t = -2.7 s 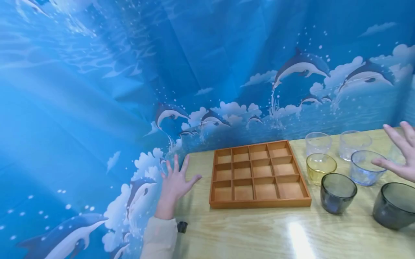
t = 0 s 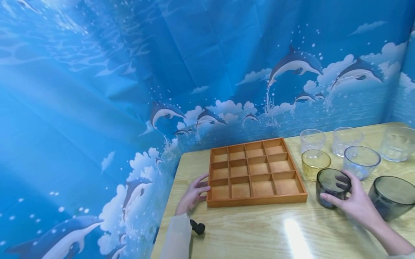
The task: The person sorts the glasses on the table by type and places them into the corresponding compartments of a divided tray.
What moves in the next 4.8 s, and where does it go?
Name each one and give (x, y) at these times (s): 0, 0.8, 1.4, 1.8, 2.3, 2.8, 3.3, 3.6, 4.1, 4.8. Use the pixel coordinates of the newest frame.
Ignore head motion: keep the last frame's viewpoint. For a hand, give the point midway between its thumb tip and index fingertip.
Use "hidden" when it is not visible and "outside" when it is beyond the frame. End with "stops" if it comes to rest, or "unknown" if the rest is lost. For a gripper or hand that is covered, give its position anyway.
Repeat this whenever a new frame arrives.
dark smoky glass: (333, 189) (329, 187) (322, 181) (310, 174) (293, 169) (282, 164) (272, 157) (264, 152) (253, 148) (244, 142)
right hand: (334, 181) (327, 182) (318, 177) (308, 169) (292, 163) (279, 158) (270, 151) (262, 146) (251, 142) (242, 137)

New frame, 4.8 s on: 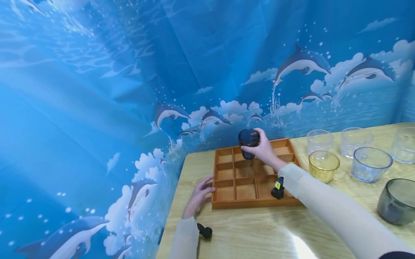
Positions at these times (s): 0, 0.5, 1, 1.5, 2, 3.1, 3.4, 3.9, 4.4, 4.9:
dark smoky glass: (249, 143) (244, 143) (242, 145) (242, 147) stops
right hand: (248, 137) (243, 138) (242, 140) (242, 143) (243, 143) (249, 146) (252, 148) (259, 153) (273, 160) (289, 167)

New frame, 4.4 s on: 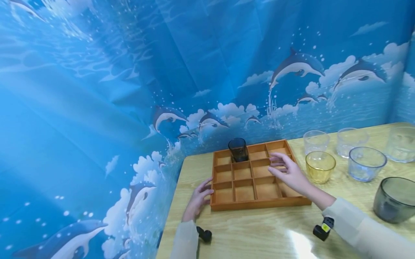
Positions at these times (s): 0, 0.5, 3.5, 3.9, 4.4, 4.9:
dark smoky glass: (396, 200) (396, 200) (396, 200) (397, 200) (386, 196) (369, 190)
right hand: (270, 161) (286, 167) (405, 191) (401, 191) (388, 186) (367, 182)

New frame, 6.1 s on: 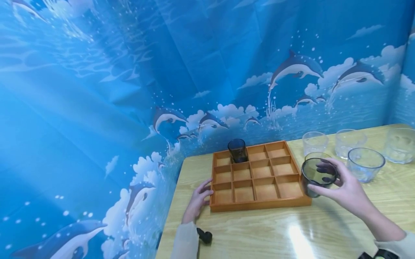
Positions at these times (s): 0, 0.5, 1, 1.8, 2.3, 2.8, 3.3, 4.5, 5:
dark smoky glass: (318, 176) (300, 168) (288, 163) (273, 154) (267, 147) (262, 143) (260, 144) (258, 147) (258, 147)
right hand: (316, 174) (298, 164) (286, 157) (271, 148) (265, 140) (261, 136) (260, 136) (259, 142) (263, 143)

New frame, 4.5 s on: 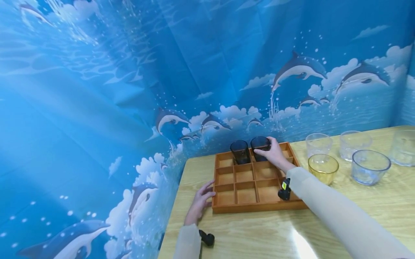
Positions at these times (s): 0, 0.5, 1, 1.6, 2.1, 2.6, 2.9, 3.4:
right hand: (262, 143) (265, 144) (267, 145) (272, 146) (281, 147) (294, 150) (304, 151) (322, 157)

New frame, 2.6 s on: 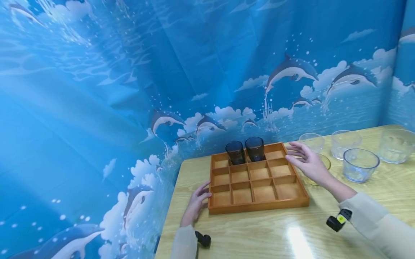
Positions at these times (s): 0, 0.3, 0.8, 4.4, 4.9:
right hand: (288, 149) (297, 151) (315, 155) unknown

